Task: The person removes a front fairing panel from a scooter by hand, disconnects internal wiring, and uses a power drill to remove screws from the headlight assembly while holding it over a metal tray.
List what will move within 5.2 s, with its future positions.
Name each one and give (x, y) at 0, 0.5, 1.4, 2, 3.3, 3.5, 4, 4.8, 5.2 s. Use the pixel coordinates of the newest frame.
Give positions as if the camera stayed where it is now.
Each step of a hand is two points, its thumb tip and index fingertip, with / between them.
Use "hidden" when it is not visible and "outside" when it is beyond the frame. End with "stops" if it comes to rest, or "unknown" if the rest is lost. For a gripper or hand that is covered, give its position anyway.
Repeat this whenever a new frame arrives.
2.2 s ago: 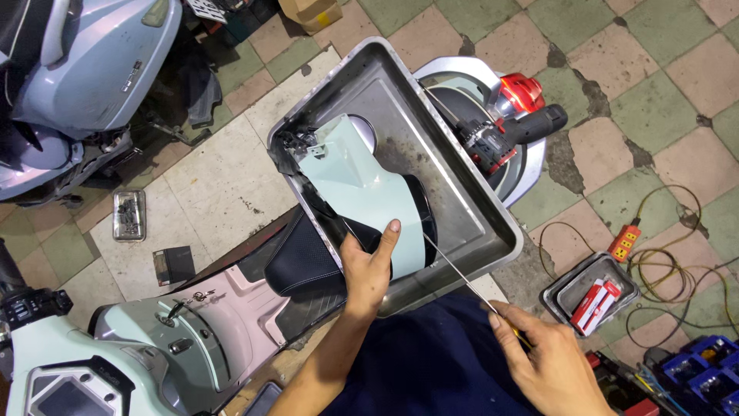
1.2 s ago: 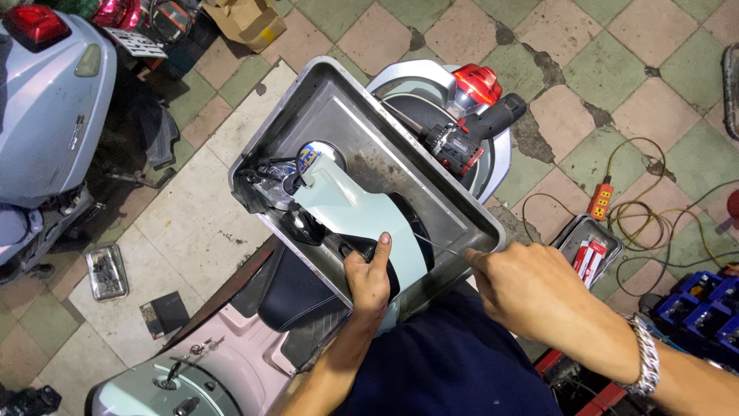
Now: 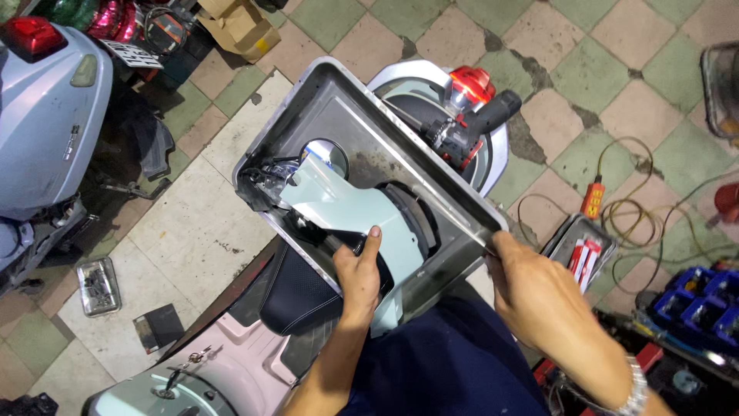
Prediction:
mint green fairing panel: (360, 216) (355, 226) (354, 236) (354, 246) (332, 259) (371, 251) (401, 247) (408, 242) (411, 248)
yellow-handled screwdriver: (487, 243) (446, 211) (444, 191) hidden (441, 233) (445, 234) (453, 242) (447, 300) (451, 300)
black headlight trim ring: (418, 217) (422, 220) (430, 225) (426, 246) (392, 246) (357, 259) (334, 269) (374, 267) (381, 267)
headlight unit: (406, 222) (410, 226) (420, 234) (419, 253) (392, 246) (359, 259) (343, 272) (380, 266) (388, 270)
left hand: (377, 231)/(381, 232) (364, 239)/(364, 230) (374, 245)/(380, 248) (391, 296)/(384, 301) (306, 266)/(313, 245) (294, 266)/(309, 244) (338, 254)/(349, 249) (398, 274)/(382, 279) (390, 265)/(367, 268)
right hand: (488, 263)/(493, 253) (421, 228)/(427, 212) (442, 203)/(443, 219) (403, 210)/(407, 233) (427, 230)/(428, 224) (438, 210)/(431, 229) (414, 252)/(415, 246) (424, 267)/(427, 257) (428, 263)/(430, 252)

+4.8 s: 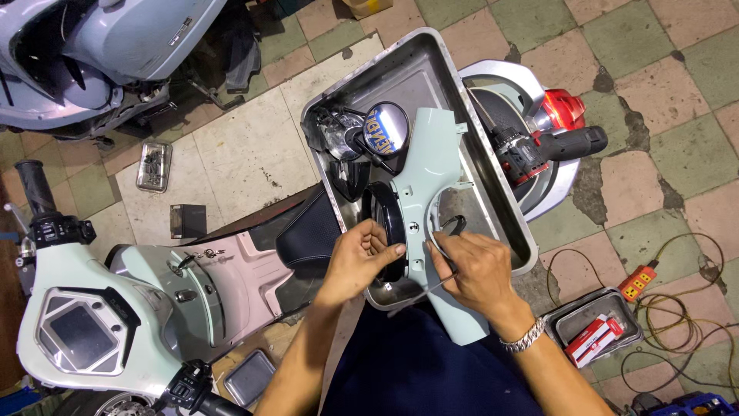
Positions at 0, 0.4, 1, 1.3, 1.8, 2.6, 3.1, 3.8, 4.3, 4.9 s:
mint green fairing panel: (425, 220) (426, 224) (430, 234) (456, 230) (455, 235) (450, 260) (467, 254) (469, 253) (487, 248) (565, 303)
yellow-handled screwdriver: (439, 284) (442, 285) (488, 334) (501, 330) (495, 286) (490, 298) (520, 261) (528, 275) (568, 257) outside
black headlight trim ring: (385, 231) (391, 236) (398, 277) (400, 270) (394, 234) (403, 272) (402, 256) (378, 251) (358, 213) (327, 161)
headlight unit: (390, 231) (396, 235) (405, 273) (413, 244) (420, 237) (416, 262) (422, 248) (421, 246) (432, 230) (496, 305)
left hand: (403, 247)/(387, 245) (399, 236)/(378, 232) (390, 284)/(383, 238) (396, 251)/(382, 235) (405, 288)/(431, 278) (417, 312)/(395, 282) (434, 278)/(432, 218) (408, 298)/(393, 294) (383, 235)/(372, 222) (471, 239)/(493, 235)
right hand: (430, 246)/(437, 239) (435, 244)/(441, 235) (454, 280)/(458, 273) (475, 262)/(479, 260) (467, 245)/(470, 239) (459, 251)/(467, 249) (480, 232)/(485, 236) (480, 240)/(482, 232) (516, 228)/(515, 226) (569, 372)/(584, 374)

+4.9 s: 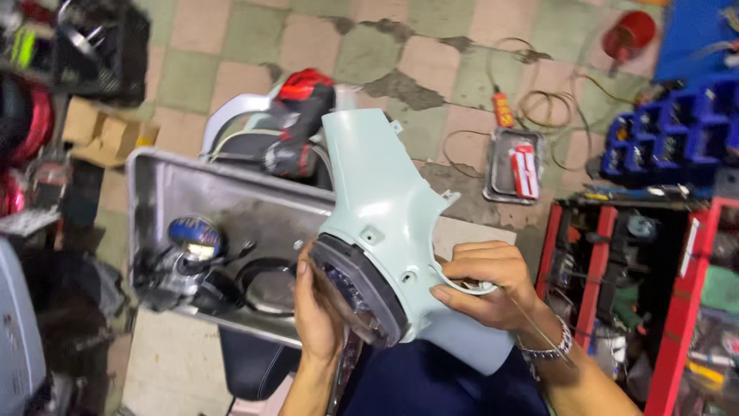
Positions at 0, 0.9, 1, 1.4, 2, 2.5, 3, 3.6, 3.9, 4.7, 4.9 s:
mint green fairing panel: (398, 237) (512, 180) (506, 184) (487, 237) (481, 206) (429, 196) (261, 274) (103, 369) (164, 333) (197, 273) (203, 268)
yellow-handled screwdriver: (520, 310) hidden hidden hidden hidden hidden (353, 263) (277, 237) (234, 222) (253, 212) (251, 205)
headlight unit: (356, 291) (483, 165) (477, 170) (447, 217) (442, 192) (395, 232) (259, 338) (103, 386) (141, 347) (175, 283) (177, 280)
left hand: (303, 262)/(326, 236) (449, 182)/(448, 183) (457, 172)/(456, 173) (503, 160)/(498, 163) (425, 140)/(415, 146) (242, 281)/(238, 290) (166, 306)/(199, 283) outside/(23, 380) (16, 407)/(60, 415) (149, 347)/(145, 309) (156, 347)/(147, 302)
right hand: (432, 289)/(442, 278) (509, 192)/(516, 197) (500, 196)/(508, 205) (463, 239)/(470, 248) (469, 228)/(478, 231) (469, 218)/(467, 208) (322, 286)/(323, 275) (239, 210)/(241, 199) (216, 273)/(218, 254) (237, 259)/(235, 242) (237, 255)/(235, 238)

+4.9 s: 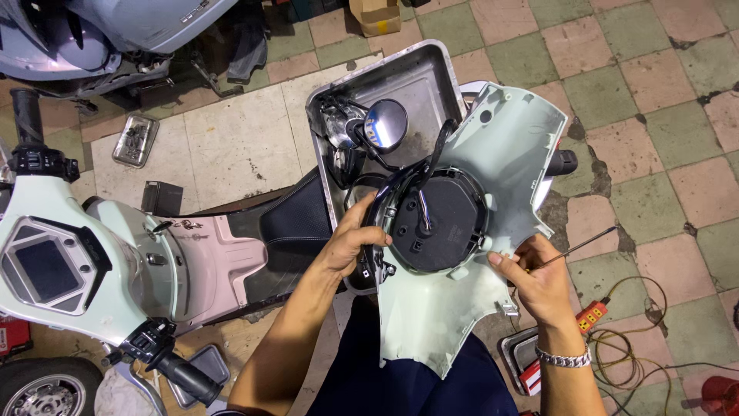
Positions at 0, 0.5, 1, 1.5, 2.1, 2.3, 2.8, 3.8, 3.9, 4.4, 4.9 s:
mint green fairing panel: (462, 237) (456, 242) (446, 247) (438, 249) (380, 177) (286, 226) (256, 239) (270, 285) stops
yellow-handled screwdriver: (557, 258) (543, 254) (492, 267) (515, 253) (377, 234) (316, 226) (293, 177) (369, 266) (377, 265) (357, 260) (351, 278)
headlight unit: (436, 220) (425, 231) (417, 235) (433, 235) (398, 163) (319, 181) (290, 186) (282, 233) (284, 237) (292, 238) (296, 243)
left hand: (382, 238)/(383, 195) (383, 253)/(397, 188) (370, 259)/(396, 182) (377, 231)/(390, 186) (325, 157)/(311, 148) (275, 200)/(262, 206) (252, 232)/(229, 223) (255, 284)/(270, 292) (257, 289)/(272, 294) (266, 292)/(274, 294) (274, 296)/(275, 294)
right hand: (494, 260)/(503, 249) (484, 262)/(499, 264) (520, 296)/(515, 272) (501, 252)/(496, 221) (439, 200)/(435, 165) (281, 242)/(291, 208) (283, 198)/(294, 173) (382, 271)/(373, 258) (380, 272)/(373, 261) (358, 260)/(359, 270) (353, 277)/(353, 276)

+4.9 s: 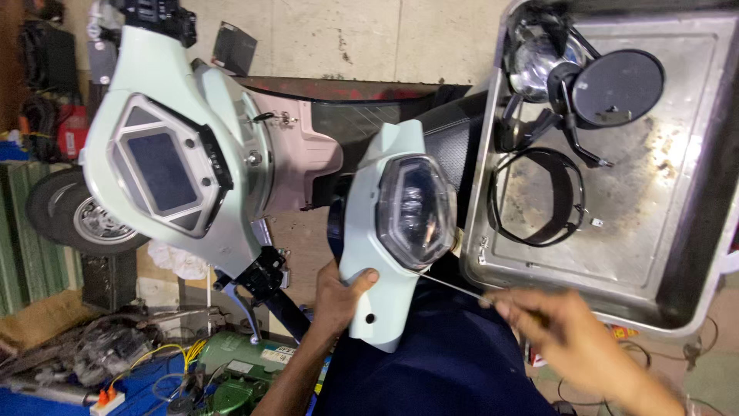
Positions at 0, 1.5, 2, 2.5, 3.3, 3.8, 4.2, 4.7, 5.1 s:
mint green fairing panel: (375, 248) (423, 267) (413, 267) (418, 269) (436, 232) (380, 227) (391, 217) (511, 193) (595, 274)
yellow-handled screwdriver: (491, 302) (519, 358) hidden hidden (723, 293) (532, 298) (609, 350) (714, 314) (714, 314)
headlight unit: (416, 213) (471, 231) (486, 221) (565, 228) (643, 212) (636, 197) stops
left hand: (376, 268)/(369, 256) (434, 304)/(427, 288) (422, 302)/(417, 288) (418, 299)/(406, 282) (435, 294)/(408, 273) (389, 271)/(372, 258) (398, 273)/(380, 251) (514, 321)/(513, 303) (553, 334)/(519, 267)
right hand: (499, 307)/(489, 295) (492, 349)/(504, 321) (514, 253)/(521, 191) (634, 262)/(592, 236) (646, 270)/(707, 251) (512, 280)/(525, 261) (584, 336)/(605, 322) (561, 328)/(624, 272) (650, 314)/(596, 290)

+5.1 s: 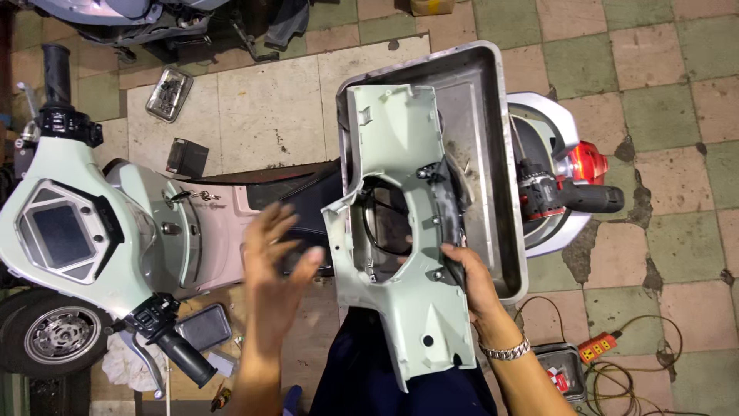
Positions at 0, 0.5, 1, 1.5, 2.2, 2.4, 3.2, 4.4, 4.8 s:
mint green fairing panel: (404, 231) (406, 224) (395, 215) (378, 210) (381, 209) (381, 210) (379, 213) (392, 193) (362, 204)
red and black cordless drill: (557, 195) (560, 201) (573, 209) (509, 325) (507, 331) (509, 332) (495, 321) (470, 331) (488, 321)
left hand: (322, 256)/(297, 217) (357, 231)/(367, 217) (347, 230)/(356, 205) (339, 237)/(340, 212) (340, 236)/(347, 207) (339, 236)/(347, 207) (336, 246)/(344, 224) (374, 251)/(362, 227) (345, 244)/(339, 226)
right hand: (447, 251)/(415, 245) (570, 228)/(574, 175) (579, 239)/(595, 211) (485, 351)/(491, 331) (480, 358)/(482, 342) (480, 356)/(486, 340) (492, 346)/(486, 318) (496, 362)/(494, 325) (473, 344)/(475, 324)

